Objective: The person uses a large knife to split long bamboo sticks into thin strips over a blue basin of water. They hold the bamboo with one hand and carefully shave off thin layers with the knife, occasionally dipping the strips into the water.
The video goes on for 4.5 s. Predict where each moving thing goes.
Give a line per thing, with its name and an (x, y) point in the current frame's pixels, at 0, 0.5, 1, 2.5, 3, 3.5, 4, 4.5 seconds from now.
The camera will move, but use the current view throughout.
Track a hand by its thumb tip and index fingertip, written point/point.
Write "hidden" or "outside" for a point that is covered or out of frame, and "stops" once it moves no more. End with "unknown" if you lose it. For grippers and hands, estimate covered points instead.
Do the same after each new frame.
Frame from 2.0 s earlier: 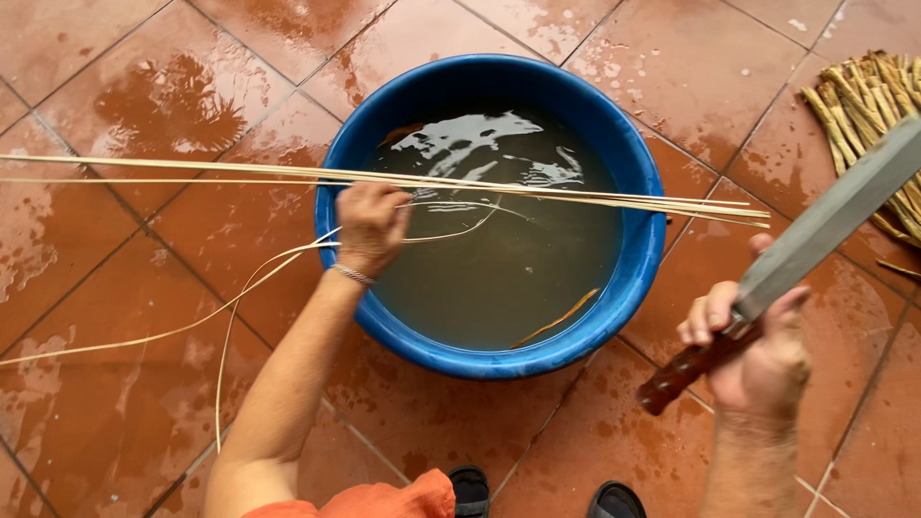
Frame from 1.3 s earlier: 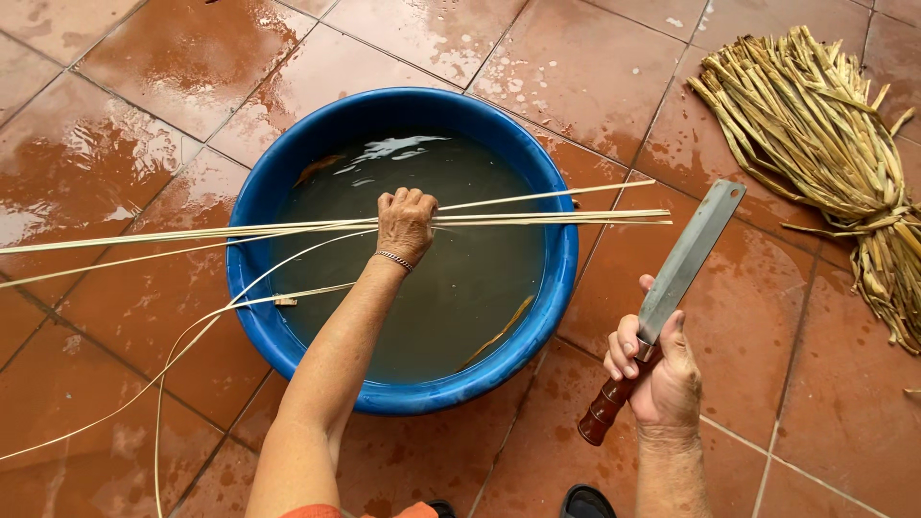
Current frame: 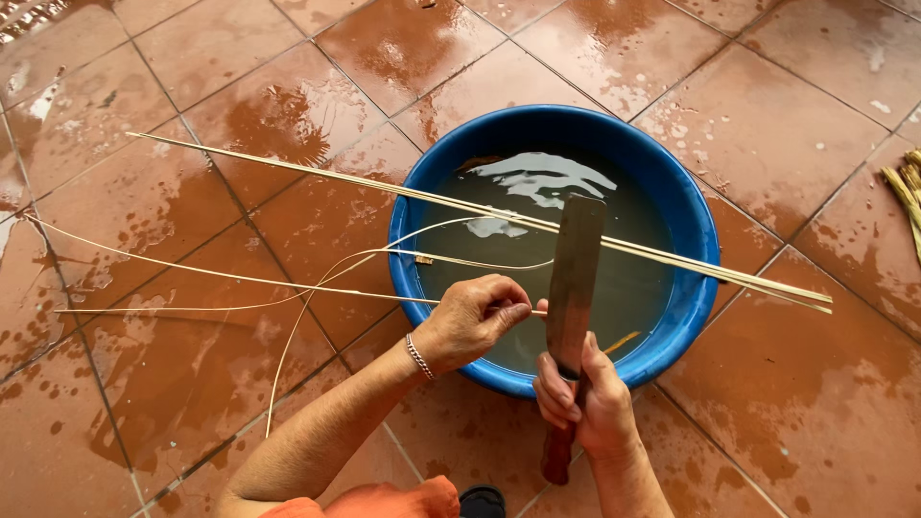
large knife with red-brown wooden handle: (568, 328) (557, 329) (561, 332) (565, 333) (561, 328) (579, 330) (601, 319) (558, 326)
long bamboo strip: (273, 283) (279, 267) (282, 272) (286, 264) (285, 264) (299, 274) (329, 273) (349, 284)
left hand: (526, 312)/(525, 309) (515, 318)/(513, 317) (515, 318)/(515, 314) (525, 319)/(520, 317) (529, 318)/(524, 318) (529, 317)/(513, 322) (514, 305)/(502, 311) (548, 315)/(528, 317)
right hand: (597, 332)/(540, 308) (588, 332)/(524, 315) (594, 336)/(528, 315) (599, 342)/(526, 316) (592, 339)/(524, 318) (608, 331)/(531, 317) (634, 327)/(557, 303) (590, 327)/(530, 331)

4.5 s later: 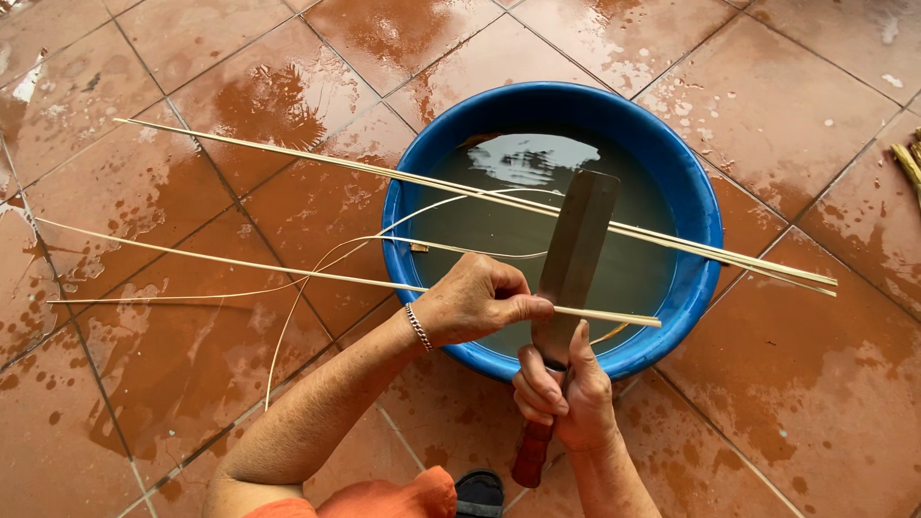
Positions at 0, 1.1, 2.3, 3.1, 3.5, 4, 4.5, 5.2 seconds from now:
large knife with red-brown wooden handle: (558, 319) (575, 302) (545, 319) (607, 296) (533, 298) (529, 312) (547, 296) (544, 294)
long bamboo strip: (343, 278) (350, 281) (469, 273) (468, 260) (505, 280) (526, 271) (479, 266) (482, 254)
left hand: (547, 309)/(527, 310) (508, 179)/(511, 175) (624, 289)/(604, 263) (365, 74)/(376, 94) (598, 129)/(583, 141) (587, 289)/(564, 251) (497, 189)/(493, 195) (478, 171)/(475, 185)
right hand: (591, 320)/(530, 325) (602, 287)/(554, 276) (561, 291)/(548, 315) (633, 280)/(592, 274) (559, 277)/(523, 289) (544, 289)/(525, 304) (571, 279)/(531, 274) (569, 276)/(521, 273)

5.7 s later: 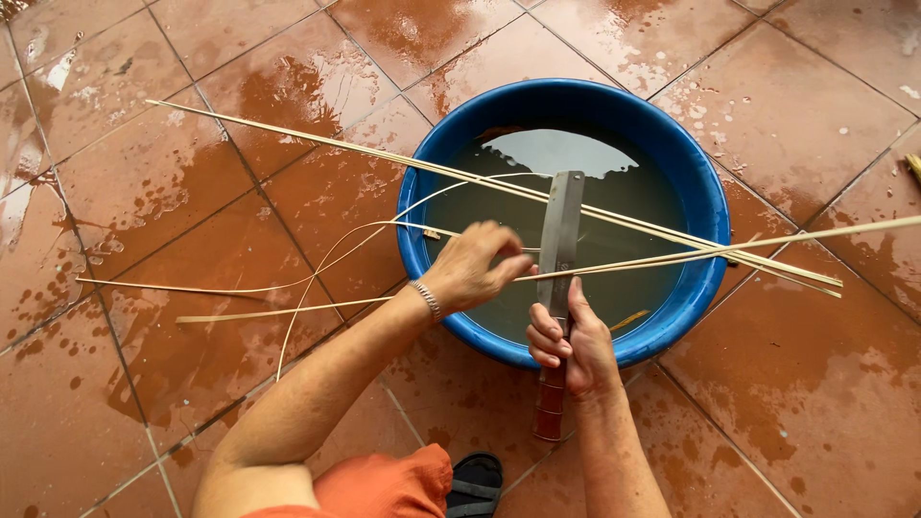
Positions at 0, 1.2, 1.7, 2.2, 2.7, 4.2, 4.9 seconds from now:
large knife with red-brown wooden handle: (554, 292) (551, 297) (530, 297) (549, 285) (528, 288) (529, 294) (513, 301)
long bamboo strip: (554, 275) (549, 285) (555, 273) (490, 276) (502, 258) (540, 282) (573, 270)
left hand: (530, 257)/(520, 252) (524, 288)/(513, 298) (577, 279)/(562, 260) (499, 236)/(491, 239) (511, 221)/(502, 219) (510, 286)/(501, 293) (568, 284)/(548, 271)
right hand: (581, 277)/(532, 273) (582, 289)/(526, 297) (549, 283)/(526, 314) (573, 272)/(530, 277) (554, 278)/(511, 279) (556, 283)/(511, 290) (528, 286)/(513, 315)

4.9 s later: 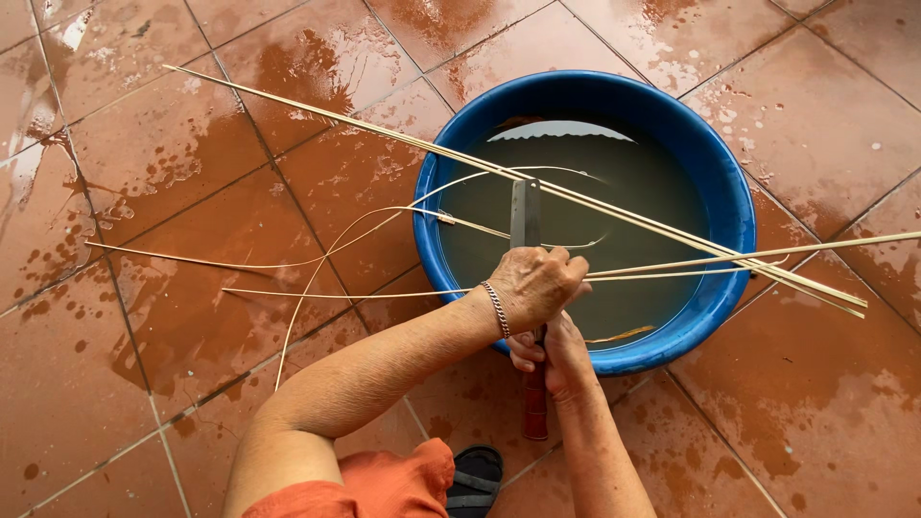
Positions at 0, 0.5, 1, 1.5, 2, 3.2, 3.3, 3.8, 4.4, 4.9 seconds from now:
long bamboo strip: (593, 275) (484, 259) (471, 255) (550, 267) (561, 285) (550, 282) (549, 284) (548, 281) (551, 279) (556, 276)
left hand: (587, 289)/(566, 273) (479, 232)/(480, 241) (466, 226)/(468, 235) (502, 265)/(493, 264) (504, 282)/(497, 293) (492, 285)/(480, 296) (493, 286)/(481, 297) (502, 288)/(482, 300) (507, 284)/(494, 295) (491, 283)/(472, 297)
right hand: (546, 288)/(529, 317) (553, 274)/(513, 276) (542, 282)/(502, 284) (556, 277)/(509, 274) (558, 290)/(505, 287) (564, 286)/(501, 285) (564, 287)/(502, 286) (559, 284)/(495, 284) (551, 283)/(503, 293) (567, 276)/(500, 281)

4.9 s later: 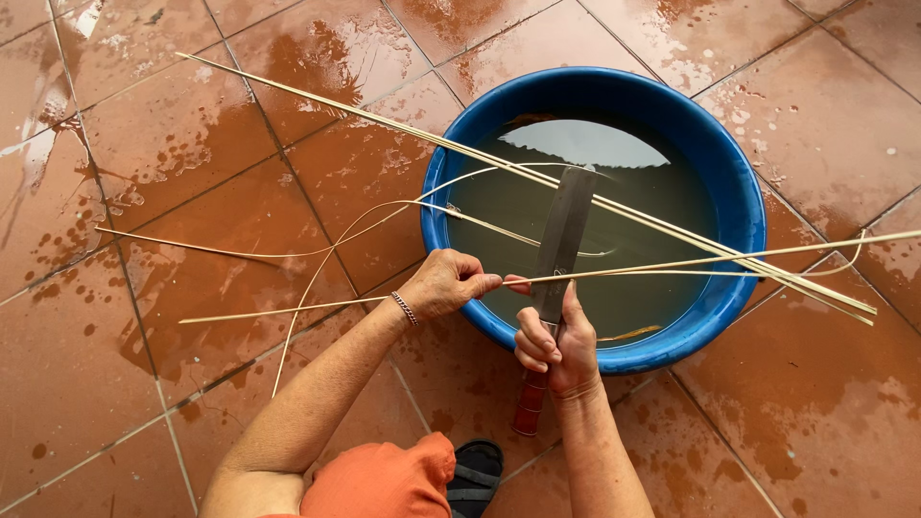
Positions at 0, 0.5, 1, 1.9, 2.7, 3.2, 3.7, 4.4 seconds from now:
large knife with red-brown wooden handle: (550, 292) (542, 293) (498, 301) (381, 382) (549, 310) (682, 277) (536, 283) (571, 292)
long bamboo strip: (564, 276) (562, 276) (614, 261) (585, 168) (431, 206) (388, 257) (310, 290) (208, 297)
thin bamboo shaving: hidden hidden (636, 275) (628, 175) (500, 264) (504, 255) stops
left hand: (498, 282)/(479, 295) (504, 281)/(479, 296) (582, 273)/(577, 267) (602, 180)/(603, 193) (351, 210)/(359, 203) (270, 254)/(268, 260) (505, 270)/(512, 252) (530, 273)/(531, 276)
right hand: (576, 277)/(508, 280) (569, 281)/(510, 278) (512, 286)/(497, 325) (385, 383)/(378, 373) (567, 313)/(534, 294) (707, 275)/(660, 249) (557, 287)/(522, 271) (596, 291)/(549, 277)

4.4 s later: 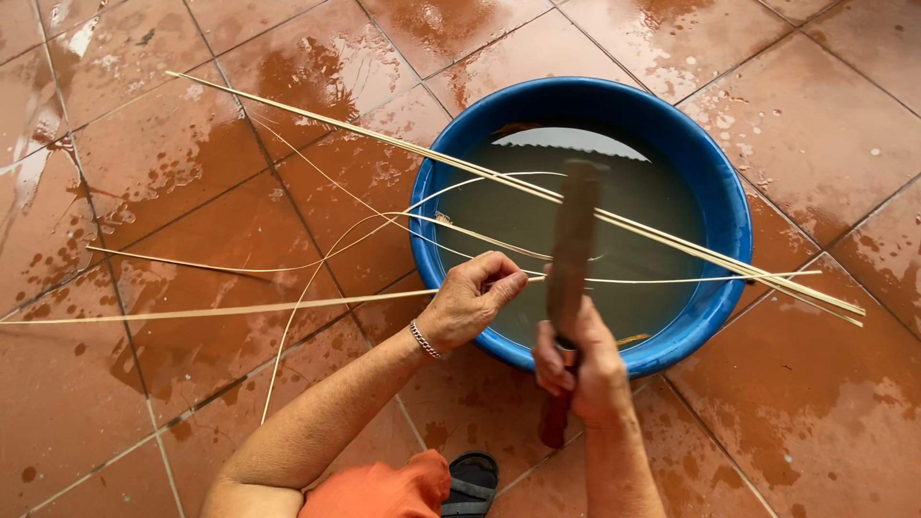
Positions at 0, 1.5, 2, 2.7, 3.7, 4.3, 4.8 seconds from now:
large knife with red-brown wooden handle: (566, 299) (566, 310) (556, 314) (563, 314) (564, 310) (543, 312) (544, 299)
long bamboo strip: (202, 312) (206, 270) (203, 263) (211, 268) (235, 297) (241, 314) (239, 301)
left hand: (525, 281)/(525, 284) (525, 299)/(522, 302) (525, 302)/(515, 304) (514, 302)/(508, 308) (517, 297)/(508, 305) (541, 302)/(524, 266) (535, 273)/(537, 273)
right hand: (590, 299)/(544, 284) (597, 320)/(533, 297) (585, 323)/(522, 299) (591, 309)/(521, 294) (593, 304)/(520, 299) (570, 303)/(534, 311) (572, 282)/(534, 295)

